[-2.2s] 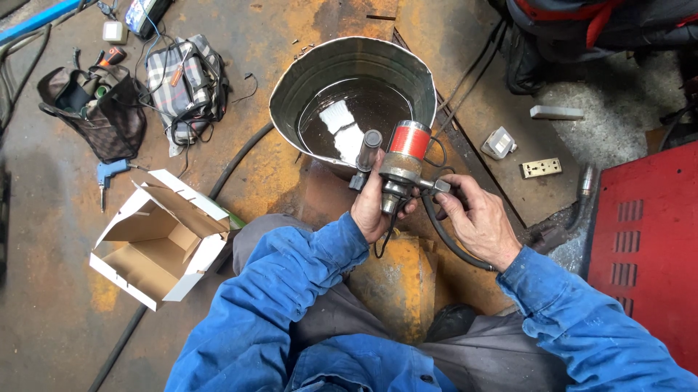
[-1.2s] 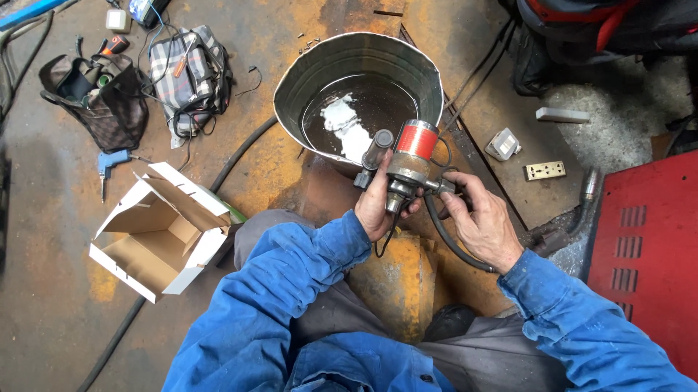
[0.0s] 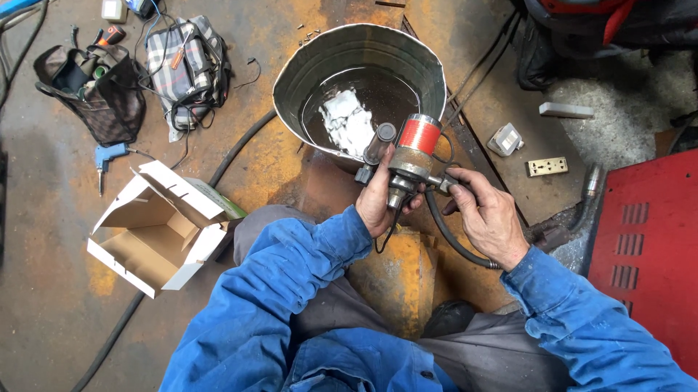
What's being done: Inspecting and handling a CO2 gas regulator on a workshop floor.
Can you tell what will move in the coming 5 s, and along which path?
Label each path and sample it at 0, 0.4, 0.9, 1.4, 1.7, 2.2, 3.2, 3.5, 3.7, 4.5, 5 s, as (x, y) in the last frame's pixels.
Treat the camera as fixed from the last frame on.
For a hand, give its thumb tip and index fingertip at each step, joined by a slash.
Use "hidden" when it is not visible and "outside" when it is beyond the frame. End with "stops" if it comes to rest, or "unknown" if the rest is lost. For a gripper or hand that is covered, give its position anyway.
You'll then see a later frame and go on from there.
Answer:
CO2 gas regulator with red label: (411, 161) (411, 160) (410, 159) (410, 159) (411, 160) (413, 161) (428, 167) (424, 161) (425, 156) (419, 149) (420, 154)
left hand: (385, 146)/(421, 173) (385, 147)/(421, 172) (384, 147)/(420, 171) (381, 145)/(421, 172) (382, 146)/(421, 172) (386, 149)/(425, 169) (408, 163)/(422, 162) (404, 157)/(420, 152) (404, 154)/(422, 153) (393, 145)/(424, 150) (393, 147)/(425, 156)
right hand: (454, 189)/(450, 173) (451, 193)/(450, 173) (445, 198)/(451, 172) (449, 196)/(452, 173) (454, 188)/(451, 181) (444, 195)/(449, 176) (448, 202)/(450, 179) (444, 195)/(443, 179) (446, 192)/(444, 181) (446, 192)/(459, 167) (445, 194)/(464, 167)

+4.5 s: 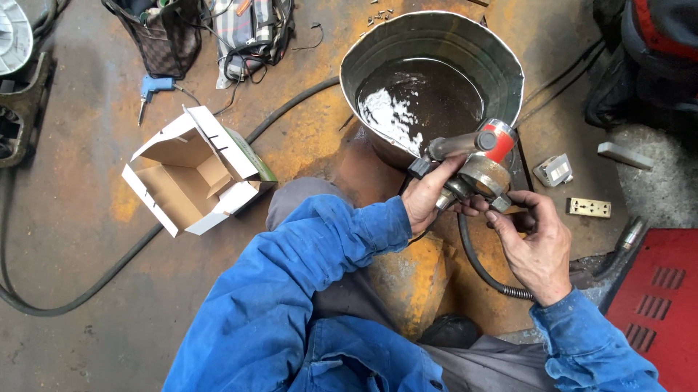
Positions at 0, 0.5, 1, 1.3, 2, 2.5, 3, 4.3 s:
right hand: (493, 215)/(514, 196) (491, 218)/(520, 198) (487, 223)/(514, 204) (486, 227)/(513, 207) (487, 221)/(516, 204) (483, 228)/(512, 208) (488, 219)/(517, 202) (489, 222)/(510, 202)

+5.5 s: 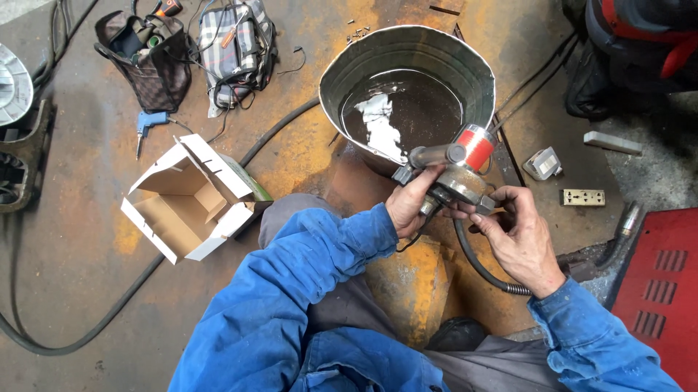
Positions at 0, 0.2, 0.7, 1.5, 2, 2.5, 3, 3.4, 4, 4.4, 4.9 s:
CO2 gas regulator with red label: (459, 172) (459, 174) (463, 173) (392, 173) (463, 167) (473, 174) (470, 170) (465, 168) (462, 167) (464, 172) (463, 174)
left hand: (438, 162)/(466, 177) (439, 165)/(463, 173) (443, 168)/(462, 166) (374, 160)/(404, 168) (446, 143)/(477, 169) (448, 156)/(477, 174) (445, 146)/(479, 173) (438, 144)/(478, 172) (441, 145)/(480, 174) stops
right hand: (477, 218)/(495, 196) (476, 218)/(494, 196) (481, 217)/(490, 195) (435, 213)/(439, 187) (528, 198)/(550, 165) (494, 218)/(508, 193) (501, 215)/(511, 192) (497, 216)/(513, 191) (499, 213)/(508, 203) (492, 218)/(513, 197) (494, 214)/(505, 204)

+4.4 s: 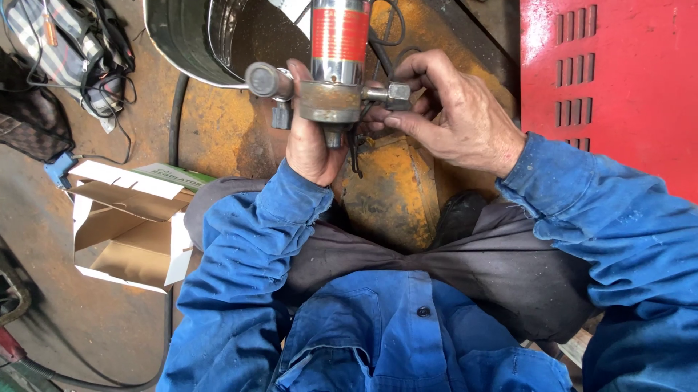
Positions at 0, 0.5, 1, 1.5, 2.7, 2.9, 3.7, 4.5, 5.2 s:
left hand: (284, 72)/(362, 74) (283, 73)/(360, 73) (283, 74)/(359, 74) (286, 81)/(358, 76) (298, 85)/(367, 87) (293, 83)/(360, 78) (293, 79)/(364, 80) (296, 64)/(366, 76) (299, 64)/(367, 74)
right hand: (393, 119)/(403, 77) (395, 111)/(404, 87) (394, 118)/(400, 83) (395, 114)/(399, 94) (395, 114)/(399, 92) (400, 104)/(403, 99) (396, 115)/(405, 105) (398, 91)/(405, 115) (394, 122)/(399, 93)

